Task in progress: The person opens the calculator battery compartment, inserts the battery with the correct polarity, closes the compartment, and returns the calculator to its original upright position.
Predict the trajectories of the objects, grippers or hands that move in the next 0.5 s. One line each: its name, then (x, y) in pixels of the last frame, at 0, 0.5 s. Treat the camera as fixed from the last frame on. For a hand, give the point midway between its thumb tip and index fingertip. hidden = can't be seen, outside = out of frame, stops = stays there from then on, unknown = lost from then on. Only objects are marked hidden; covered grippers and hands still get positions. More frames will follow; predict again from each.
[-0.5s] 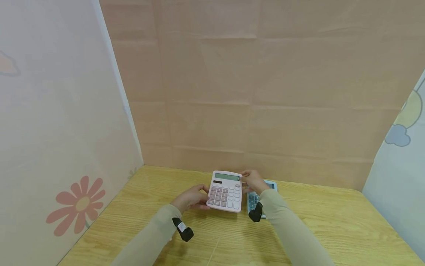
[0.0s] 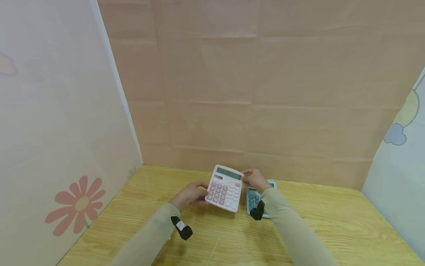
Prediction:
pink calculator: (224, 188) (225, 179)

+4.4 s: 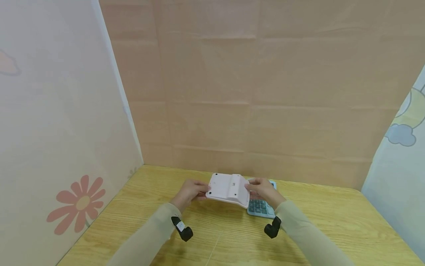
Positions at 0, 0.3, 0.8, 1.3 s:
pink calculator: (228, 189) (232, 195) (237, 202) (240, 216)
pink battery cover: (236, 185) (240, 191) (245, 198) (248, 211)
left hand: (213, 190) (216, 194) (220, 203) (222, 220)
right hand: (250, 186) (253, 194) (260, 199) (263, 212)

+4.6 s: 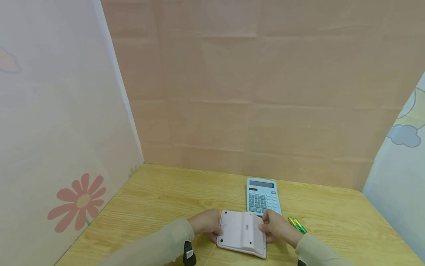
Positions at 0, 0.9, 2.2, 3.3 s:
right hand: (265, 228) (266, 228) (250, 228) (251, 228)

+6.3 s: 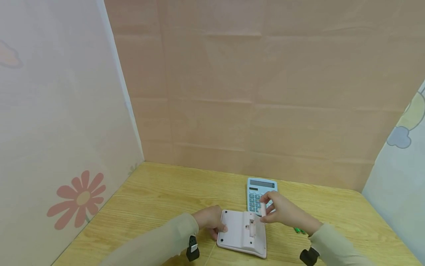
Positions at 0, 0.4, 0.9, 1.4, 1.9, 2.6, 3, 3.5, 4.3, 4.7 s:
pink battery cover: (263, 210) (286, 194) (300, 203) (300, 207) stops
right hand: (265, 215) (288, 199) (303, 205) (303, 210) (302, 211) (302, 211) (301, 210) (304, 202) (302, 222) (303, 225)

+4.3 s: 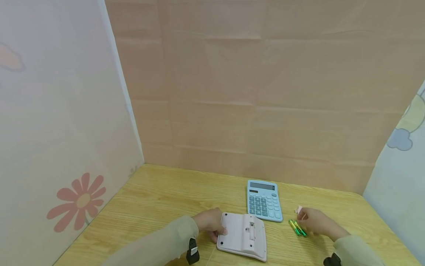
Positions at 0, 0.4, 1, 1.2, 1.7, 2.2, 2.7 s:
green and yellow battery: (300, 228) (301, 229) (303, 229) (303, 229) (305, 229) (294, 219) (272, 212)
right hand: (303, 224) (304, 228) (306, 228) (306, 228) (307, 228) (296, 218) (272, 211)

